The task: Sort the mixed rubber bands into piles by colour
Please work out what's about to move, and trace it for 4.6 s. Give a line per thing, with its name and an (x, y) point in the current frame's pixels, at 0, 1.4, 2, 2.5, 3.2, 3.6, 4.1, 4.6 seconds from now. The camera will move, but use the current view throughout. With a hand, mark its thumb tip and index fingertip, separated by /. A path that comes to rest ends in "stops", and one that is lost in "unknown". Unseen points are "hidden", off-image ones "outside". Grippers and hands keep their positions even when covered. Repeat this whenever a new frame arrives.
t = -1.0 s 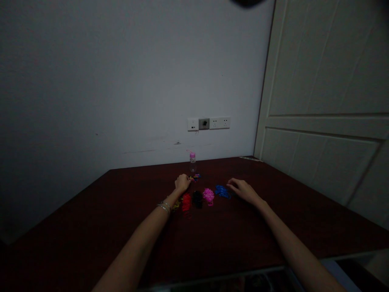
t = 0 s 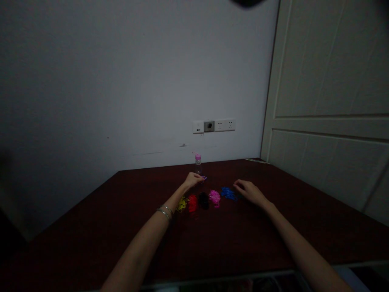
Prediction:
pink rubber band: hidden hidden hidden hidden (201, 181) (202, 175) (210, 177) (214, 190)
left hand: (206, 179)/(204, 181) (174, 178)/(175, 182) stops
right hand: (235, 186)/(234, 187) (230, 186)/(229, 186) (202, 184)/(202, 183) (202, 183)/(204, 184) (202, 183)/(202, 184) (204, 175)/(204, 176) (213, 177)/(212, 177) (215, 190)/(214, 191)

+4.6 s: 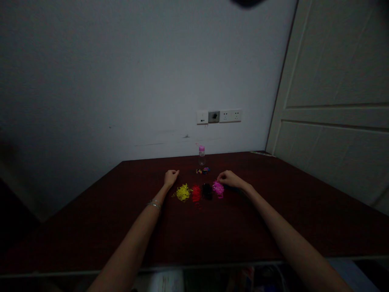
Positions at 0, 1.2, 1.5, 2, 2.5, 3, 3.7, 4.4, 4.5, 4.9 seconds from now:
left hand: (179, 171)/(179, 176) (197, 172)/(196, 173) (195, 172)/(195, 172) (192, 169)/(192, 169) (191, 169)/(191, 171) (190, 169)/(191, 170) (189, 166)/(191, 168) (196, 165)/(197, 168) (198, 166)/(200, 168) (200, 166)/(202, 168)
right hand: (219, 181)/(218, 182) (225, 175)/(223, 175) (226, 175)/(223, 176) (226, 176)/(223, 177) (226, 176)/(222, 177) (226, 177)/(222, 177) (225, 177)/(222, 178) (206, 170)/(206, 170) (202, 170)/(203, 170) (202, 169)/(203, 171)

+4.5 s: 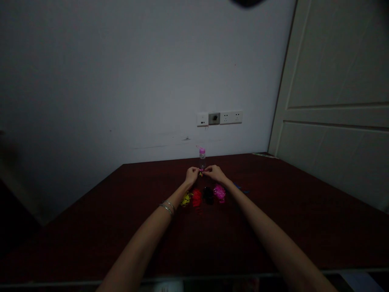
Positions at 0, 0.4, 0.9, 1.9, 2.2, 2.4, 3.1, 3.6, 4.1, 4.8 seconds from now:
pink rubber band: (201, 170) (202, 170) (200, 167) (218, 182) (217, 183) hidden hidden hidden hidden hidden
pink rubber band: hidden hidden hidden hidden hidden (210, 179) (210, 179) (211, 178) (218, 184) hidden
left hand: (198, 169)/(200, 171) (200, 169)/(203, 171) (198, 166)/(200, 168) (214, 178)/(216, 179) (214, 182)/(216, 183) (201, 175)/(204, 176) (178, 178)/(179, 176) stops
right hand: (203, 173)/(204, 173) (203, 172)/(204, 174) (209, 175)/(208, 170) (229, 176)/(225, 174) (227, 176)/(224, 175) (225, 177)/(222, 176) (211, 180)/(211, 179) (213, 178)/(213, 179) (220, 182)/(218, 184) (228, 175)/(226, 174)

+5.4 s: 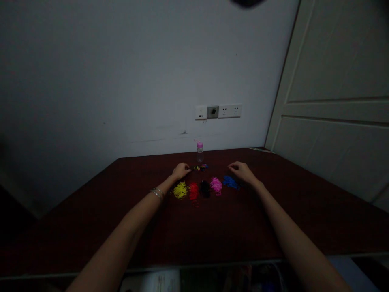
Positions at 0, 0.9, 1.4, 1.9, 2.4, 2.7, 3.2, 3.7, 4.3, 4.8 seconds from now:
black rubber band: (192, 170) (194, 168) (202, 180) (204, 182) hidden hidden hidden hidden hidden hidden
left hand: (190, 171)/(189, 169) (192, 169)/(193, 170) (200, 178)/(202, 180) (201, 180)/(202, 177) (180, 169)/(180, 170) (178, 170)/(178, 171) stops
right hand: (230, 168)/(228, 167) (229, 170)/(227, 169) (229, 171)/(226, 170) (228, 171)/(226, 171) (229, 171)/(226, 172) (229, 172)/(227, 171) (222, 169)/(219, 168) (210, 170)/(206, 168) (207, 169)/(206, 168) (207, 167)/(208, 168)

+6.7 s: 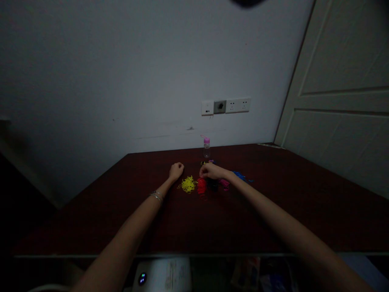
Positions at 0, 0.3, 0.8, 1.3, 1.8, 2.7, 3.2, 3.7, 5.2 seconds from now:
left hand: (183, 166)/(184, 167) (187, 169)/(188, 169) (194, 182)/(196, 180) (192, 183)/(195, 183) (188, 181)/(190, 181) (193, 163)/(195, 163) (194, 165)/(196, 166) (193, 165)/(195, 166) (199, 165)/(198, 163)
right hand: (203, 177)/(201, 179) (207, 175)/(205, 176) (217, 174)/(216, 175) (219, 173)/(217, 175) (219, 173)/(218, 175) (230, 168)/(227, 168) (222, 176)/(217, 179) (223, 177)/(219, 181) (245, 162)/(239, 163)

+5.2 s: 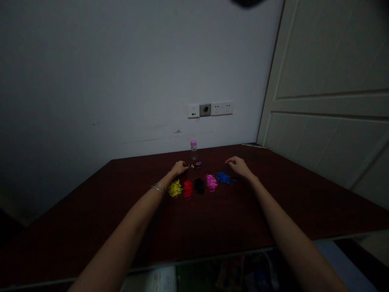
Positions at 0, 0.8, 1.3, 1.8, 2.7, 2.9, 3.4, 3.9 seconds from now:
yellow rubber band: (191, 166) (191, 166) (191, 167) (189, 163) (176, 178) (172, 181) hidden hidden
left hand: (187, 168)/(187, 167) (189, 168)/(187, 168) (188, 167)/(188, 167) (186, 163)/(187, 164) (172, 178)/(172, 179) (169, 180)/(170, 180) (169, 165)/(170, 165) (164, 165)/(165, 165)
right hand: (230, 163)/(225, 164) (232, 165)/(228, 165) (232, 165)/(227, 166) (231, 165)/(227, 166) (229, 166)/(225, 167) (229, 167)/(225, 167) (229, 167)/(224, 166) (222, 167)/(216, 165)

